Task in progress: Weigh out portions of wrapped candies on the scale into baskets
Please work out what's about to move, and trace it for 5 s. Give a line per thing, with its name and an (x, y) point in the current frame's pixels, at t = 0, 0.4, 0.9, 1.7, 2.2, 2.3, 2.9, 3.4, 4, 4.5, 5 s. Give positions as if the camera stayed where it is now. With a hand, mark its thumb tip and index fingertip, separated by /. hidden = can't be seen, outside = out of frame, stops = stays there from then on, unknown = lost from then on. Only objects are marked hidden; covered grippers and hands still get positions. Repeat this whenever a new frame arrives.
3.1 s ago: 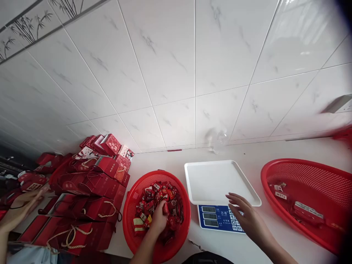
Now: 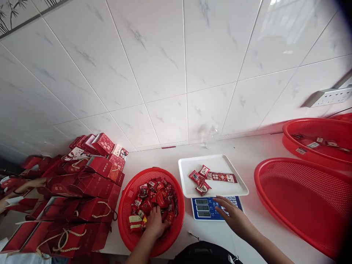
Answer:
red candy with round emblem: hidden hidden hidden hidden (164, 195) (168, 188) (197, 171) (216, 197) (214, 174) stops
dark red wrapped candy: hidden hidden hidden hidden hidden hidden hidden (210, 195) (198, 201) (208, 222) (201, 214)
left hand: (169, 224)/(160, 208) (164, 212)/(162, 203) (166, 234)/(169, 213) (173, 228)/(176, 220) (169, 203)/(169, 194) (173, 194)/(173, 188) (206, 173)/(203, 171) (224, 199)/(215, 194) (204, 203)/(202, 203) (216, 227)/(214, 227) (204, 215)/(200, 217)
right hand: (215, 206)/(211, 199) (214, 209)/(209, 202) (215, 210)/(211, 203) (214, 212)/(209, 205) (217, 212)/(211, 206) (216, 212)/(211, 205) (228, 214)/(221, 206) (222, 199)/(215, 198) (227, 184)/(223, 179) (212, 220)/(216, 223) (210, 203)/(199, 190)

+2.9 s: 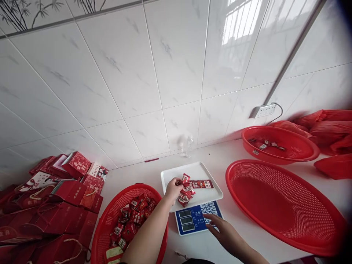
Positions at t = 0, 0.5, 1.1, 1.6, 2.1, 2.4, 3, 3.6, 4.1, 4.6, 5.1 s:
red wrapped candy with pale label: (184, 199) (184, 199) (184, 199) (184, 199) (185, 200) (188, 201) (253, 189) (253, 182) stops
red candy with round emblem: (179, 183) (197, 207) (192, 183) stops
dark red wrapped candy: hidden (189, 206) (180, 214) (190, 236) (182, 229) (181, 231) hidden hidden hidden hidden hidden
plain red candy packet: hidden hidden hidden hidden hidden hidden hidden (133, 230) (133, 226) (143, 240) (139, 240)
left hand: (185, 184)/(183, 182) (201, 208)/(194, 204) (184, 215)/(183, 217) (197, 240)/(196, 240) (185, 229)/(183, 233) (182, 233)/(180, 237) (150, 240)/(148, 221) (134, 249)/(137, 231) (137, 259)/(138, 240) (148, 234)/(145, 232) (138, 218)/(144, 232)
right hand: (207, 223)/(202, 216) (199, 208)/(194, 208) (203, 192)/(200, 188) (192, 233)/(197, 235) (191, 214)/(181, 202) (190, 204)/(188, 209) (243, 192)/(245, 187) (211, 198)/(211, 193) (211, 202)/(209, 196) (212, 206)/(209, 203) (207, 210)/(203, 207)

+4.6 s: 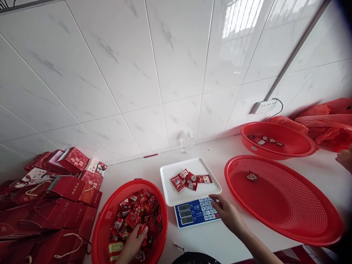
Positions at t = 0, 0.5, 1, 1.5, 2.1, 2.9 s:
left hand: (148, 227)/(145, 226) (138, 213)/(144, 226) (141, 223)/(143, 223) (142, 235)/(142, 219) (145, 212)/(147, 212) (183, 196)/(185, 191)
right hand: (211, 200)/(208, 198) (206, 204)/(202, 201) (198, 192)/(197, 183) (202, 196)/(199, 190) (207, 208)/(202, 204) (212, 217)/(205, 213)

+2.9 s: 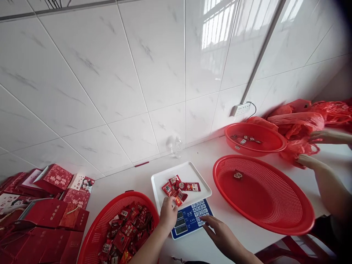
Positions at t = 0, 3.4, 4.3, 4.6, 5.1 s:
small orange-red candy: (178, 201) (170, 200) stops
left hand: (175, 205)/(177, 199) (147, 220)/(139, 209) (142, 249)/(139, 238) outside/(142, 238) (131, 262)/(133, 232)

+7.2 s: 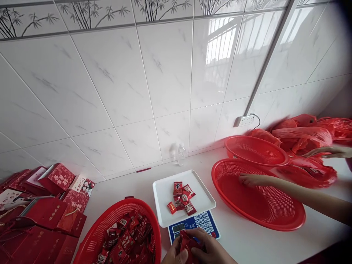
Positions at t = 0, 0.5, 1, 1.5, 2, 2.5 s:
bunch of red candy packets: (189, 245) (188, 245) (188, 246) (192, 249) (189, 247) (161, 240)
left hand: (180, 243)/(189, 236) (186, 245)/(189, 233) (190, 250)/(190, 237) (190, 255)/(193, 238) (189, 247)/(189, 235) (160, 231)/(158, 229)
right hand: (191, 251)/(182, 232) (189, 240)/(195, 251) (189, 250)/(192, 256) (190, 248)/(190, 251) (190, 246)/(190, 250) (184, 211)/(179, 198)

